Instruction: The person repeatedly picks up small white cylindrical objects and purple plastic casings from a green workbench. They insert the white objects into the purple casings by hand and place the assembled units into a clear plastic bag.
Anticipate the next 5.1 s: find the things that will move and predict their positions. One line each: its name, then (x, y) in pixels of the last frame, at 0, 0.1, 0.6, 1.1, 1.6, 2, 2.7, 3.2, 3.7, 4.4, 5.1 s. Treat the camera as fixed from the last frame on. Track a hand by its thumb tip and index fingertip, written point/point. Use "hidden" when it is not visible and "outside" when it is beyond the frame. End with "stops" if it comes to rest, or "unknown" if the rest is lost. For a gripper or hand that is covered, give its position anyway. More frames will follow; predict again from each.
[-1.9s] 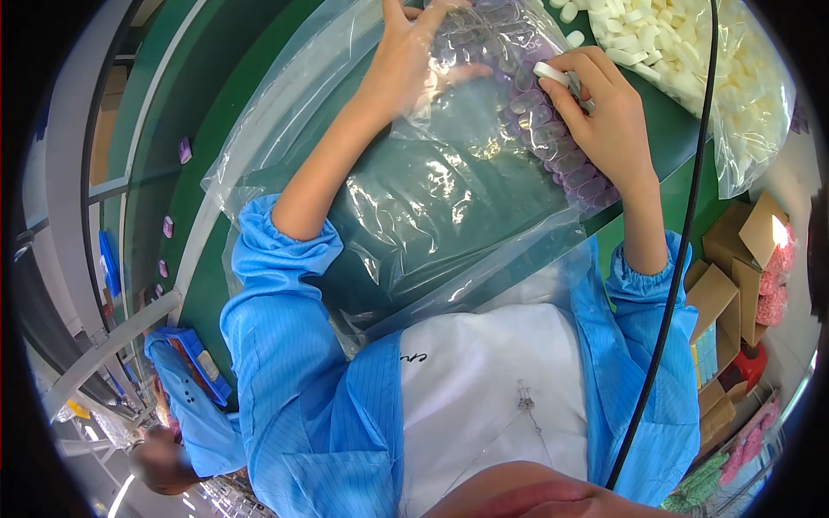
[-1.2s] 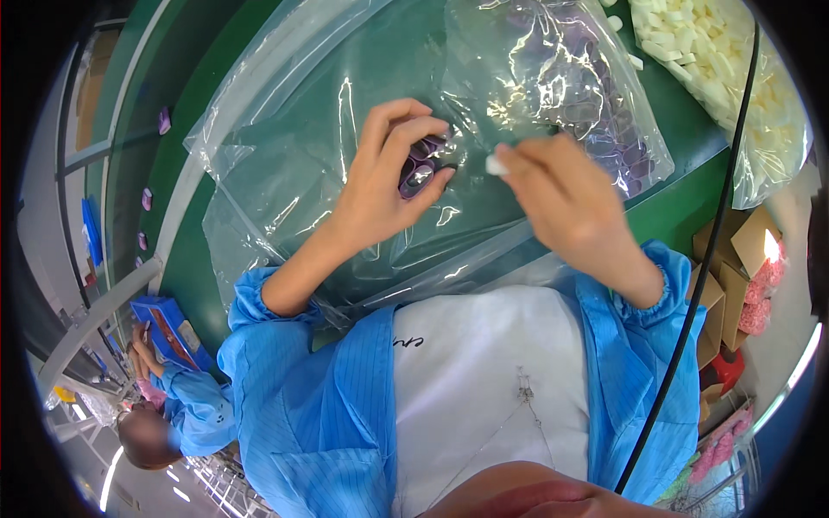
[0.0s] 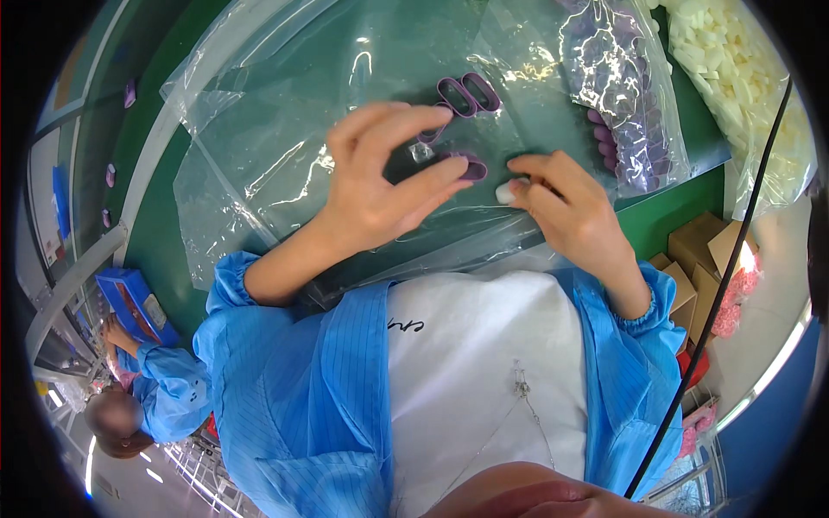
purple plastic casing: (468, 168) (474, 185) (479, 199) (474, 189) hidden hidden hidden (447, 204) (445, 186) (174, 81) outside
white oval insert: (506, 193) (506, 201) (528, 157) (473, 197) hidden hidden hidden hidden hidden hidden hidden
left hand: (455, 180)/(458, 160) (459, 196)/(467, 181) (475, 205)/(475, 180) (469, 203)/(474, 179) (478, 210)/(474, 190) (482, 196)/(469, 179) (497, 211)/(476, 192) (502, 196)/(479, 171) (489, 167)/(466, 142) (179, 69)/(207, 31) outside
right hand: (519, 196)/(530, 191) (521, 205)/(531, 200) (528, 172)/(533, 156) (492, 221)/(487, 195) (484, 207)/(477, 192) (486, 184)/(485, 178) (502, 185)/(504, 172) (487, 153)/(495, 136) (466, 125)/(476, 108) (595, 149)/(592, 145) (631, 153)/(637, 152)

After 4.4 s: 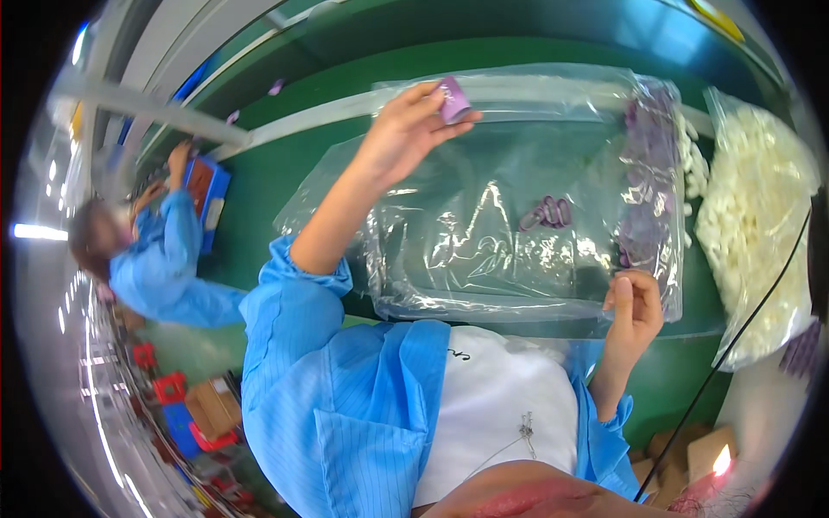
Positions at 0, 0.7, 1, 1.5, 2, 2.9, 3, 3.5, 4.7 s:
purple plastic casing: (452, 100) (441, 55) (455, 61) stops
purple plastic casing: (531, 219) (531, 219) (531, 219) (527, 225) (542, 261) hidden hidden hidden (546, 265)
left hand: (437, 93)/(457, 87) (436, 48)/(439, 43) (504, 171)/(518, 148) (523, 244)/(518, 215) (531, 265)/(543, 250) (531, 273)/(547, 254) (531, 273)/(547, 254) (532, 275)/(547, 257) (530, 283)/(547, 264)
right hand: (618, 280)/(617, 277) (640, 284)/(644, 283) (697, 231)/(699, 218) (695, 216)/(698, 206) (696, 242)/(702, 237) (549, 281)/(553, 256) (549, 279)/(552, 256) (550, 276)/(553, 262) (554, 300)/(556, 271)

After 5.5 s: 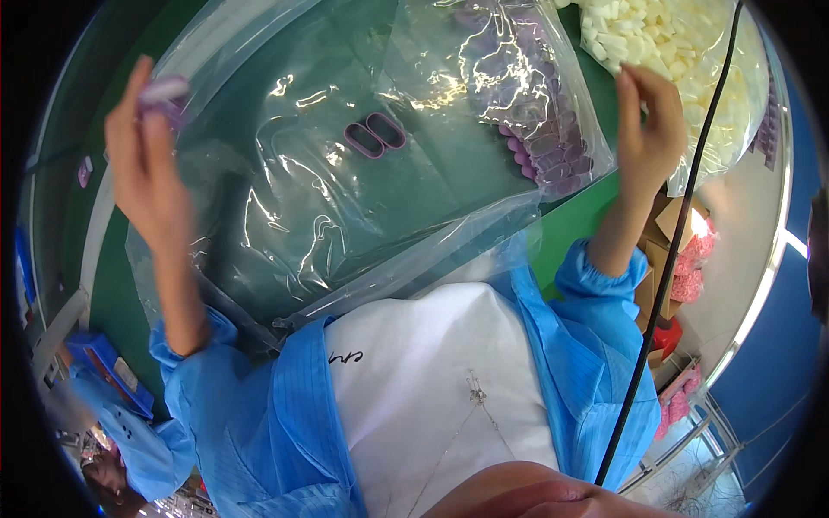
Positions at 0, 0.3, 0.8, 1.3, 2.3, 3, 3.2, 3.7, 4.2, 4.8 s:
purple plastic casing: (164, 106) (110, 91) (79, 175) stops
purple plastic casing: (363, 140) (363, 140) (358, 145) (386, 196) (392, 197) (394, 199) (327, 178) (78, 201) stops
purple plastic casing: (385, 131) (385, 131) (385, 131) (385, 131) (385, 131) (385, 131) (385, 131) (385, 131) (388, 168) (391, 169)
white oval insert: hidden hidden (523, 114) (447, 176) (387, 202) (391, 201) (310, 179) hidden hidden hidden
white oval insert: hidden hidden hidden hidden hidden hidden hidden hidden (586, 72) (523, 124)
left hand: (159, 102)/(160, 64) (105, 83)/(104, 70) (374, 175)/(353, 122) (389, 215)/(377, 180) (390, 215)/(386, 182) (389, 211)/(385, 183) (291, 175)/(275, 127) (90, 90)/(82, 78) (391, 178)/(385, 140) (390, 186)/(386, 155)
right hand: (615, 81)/(624, 71) (595, 46)/(597, 36) (529, 118)/(531, 103) (464, 193)/(451, 178) (415, 216)/(401, 187) (416, 217)/(395, 194) (519, 158)/(518, 141) (590, 31)/(600, 27) (587, 84)/(594, 76) (531, 142)/(531, 127)

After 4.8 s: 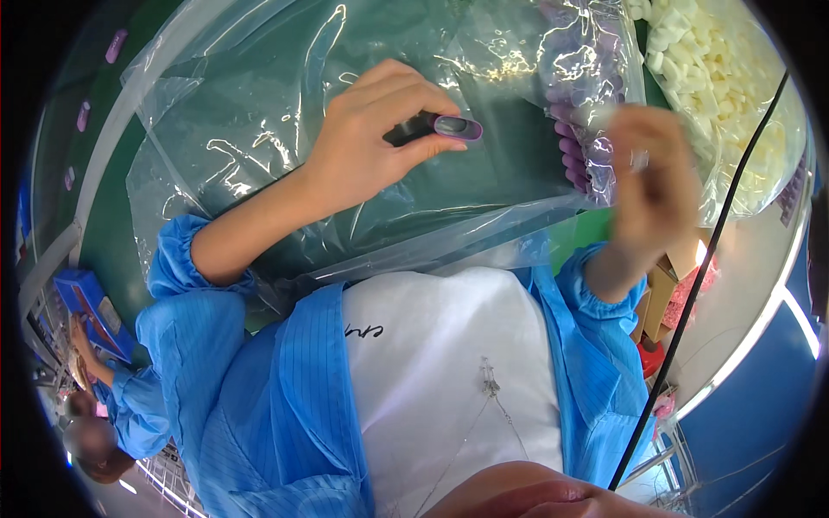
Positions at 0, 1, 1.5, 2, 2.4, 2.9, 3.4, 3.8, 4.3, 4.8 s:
purple plastic casing: (457, 128) (442, 129) (444, 131) hidden outside (150, 11) stops
purple plastic casing: hidden hidden hidden hidden hidden outside (455, 141) (465, 138) (460, 141) (451, 142)
white oval insert: (596, 118) (454, 131) (454, 134) hidden hidden hidden hidden hidden hidden hidden
white oval insert: hidden hidden hidden (640, 57) (633, 62) (623, 86) (478, 162) (490, 155) (477, 150) (460, 143)
clear bag of purple casings: (395, 117) (395, 117) (395, 117) (395, 117) (395, 117) (429, 107) (410, 114) stops
right hand: (598, 137)/(604, 123) (491, 158)/(474, 126) (474, 159)/(465, 131) (652, 66)/(656, 53) (629, 62)/(635, 57) (617, 84)/(633, 79) (487, 170)/(497, 161) (488, 170)/(505, 166) (495, 161)/(497, 146) (478, 158)/(476, 139)

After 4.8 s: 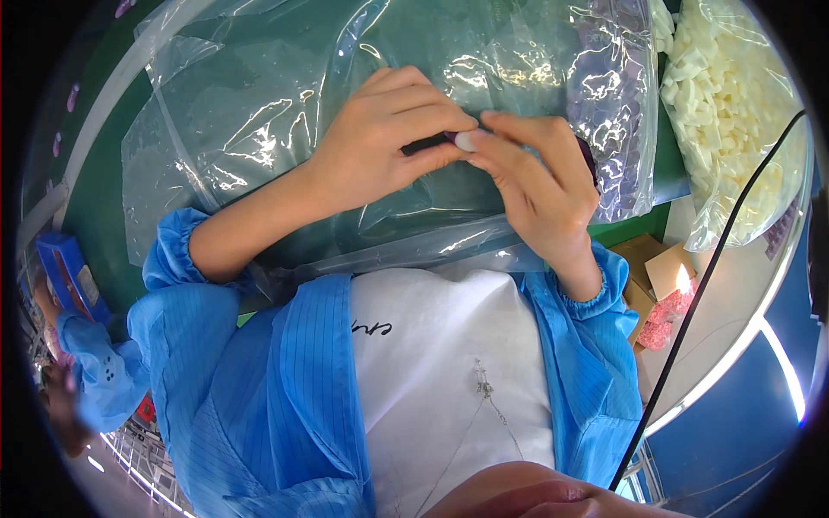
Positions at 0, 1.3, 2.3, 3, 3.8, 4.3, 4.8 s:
white oval insert: hidden hidden hidden hidden (499, 227) (477, 163) (472, 156)
clear bag of purple casings: (402, 110) (402, 110) (473, 77) (452, 90) (416, 108) (404, 94) (404, 94)
right hand: (483, 158)/(487, 137) (605, 144)/(660, 111) (670, 111)/(652, 117) (645, 82)/(649, 80) (519, 230)/(531, 209) (501, 191)/(497, 155) (493, 190)/(486, 153)

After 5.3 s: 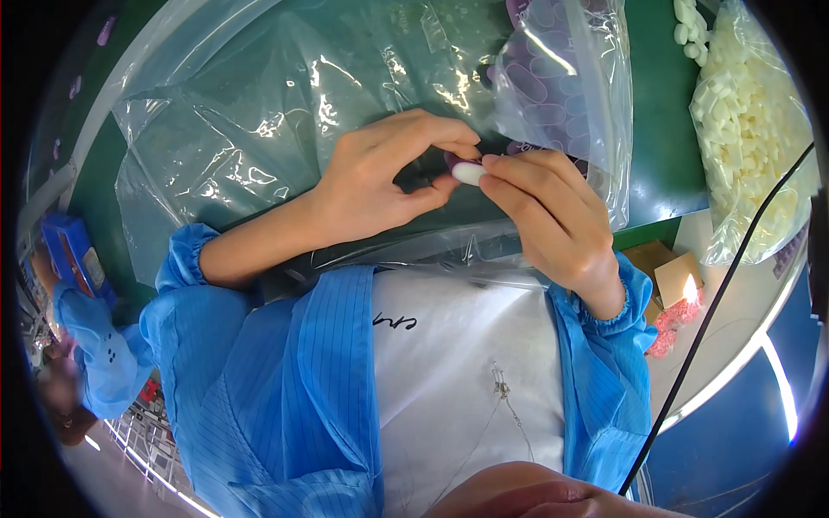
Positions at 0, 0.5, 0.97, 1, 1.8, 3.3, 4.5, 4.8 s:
purple plastic casing: (460, 161) (459, 163) (417, 110) (378, 64) (112, 29) stops
white oval insert: (469, 172) (464, 171) (390, 122) (352, 71) hidden hidden hidden hidden
left hand: (448, 173)/(474, 140) (446, 172)/(470, 142) (377, 120)/(398, 74) (336, 74)/(350, 21) (412, 122)/(425, 113) (462, 179)/(480, 155) (464, 188)/(481, 153) (467, 183)/(480, 153)
right hand: (500, 208)/(493, 170) (491, 201)/(491, 178) (628, 256)/(646, 258) (667, 208)/(686, 207) (677, 38)/(682, 42) (507, 207)/(508, 170) (507, 199)/(502, 172) (505, 201)/(495, 170)

